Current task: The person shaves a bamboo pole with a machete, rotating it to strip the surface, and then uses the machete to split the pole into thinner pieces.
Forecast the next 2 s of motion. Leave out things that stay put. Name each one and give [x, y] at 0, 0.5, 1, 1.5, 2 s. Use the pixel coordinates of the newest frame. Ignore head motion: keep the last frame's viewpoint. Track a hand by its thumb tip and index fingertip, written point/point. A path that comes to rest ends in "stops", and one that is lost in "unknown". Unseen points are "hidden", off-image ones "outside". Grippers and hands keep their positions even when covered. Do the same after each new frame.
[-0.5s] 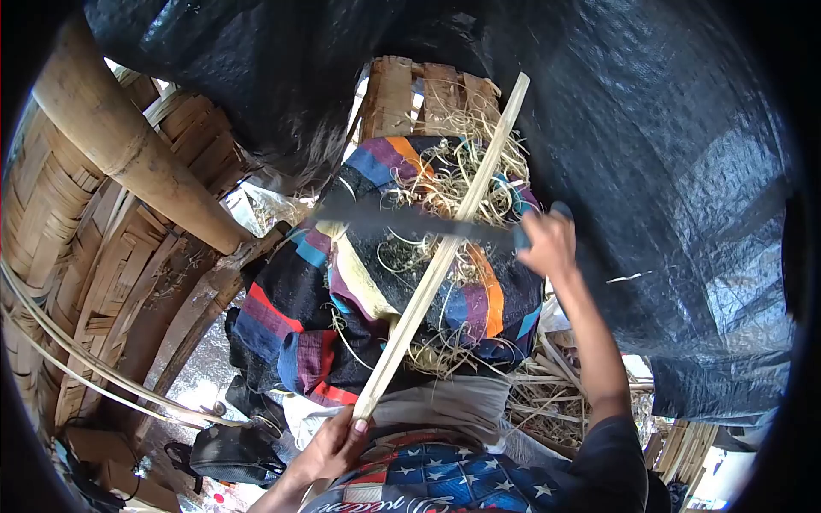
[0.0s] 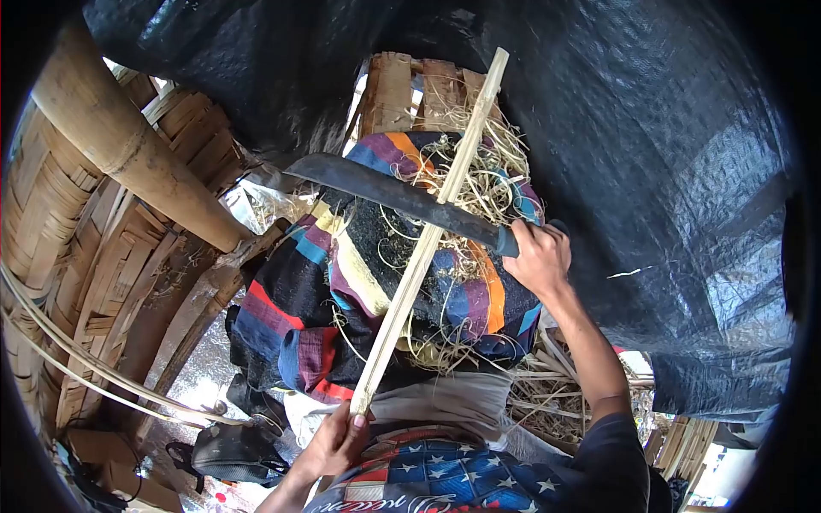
long pale bamboo strip: [422, 256] [437, 266] [423, 269] [360, 271] [362, 269]
machete with dark handle: [408, 200] [435, 182] [402, 237] [546, 151] [600, 161]
left hand: [361, 414]/[369, 420] [371, 401]/[374, 404] [371, 394]/[378, 397] [344, 385]/[350, 380] [338, 371]/[350, 377]
right hand: [513, 250]/[514, 230] [515, 251]/[526, 249] [503, 261]/[510, 252] [579, 224]/[590, 215] [605, 228]/[608, 232]

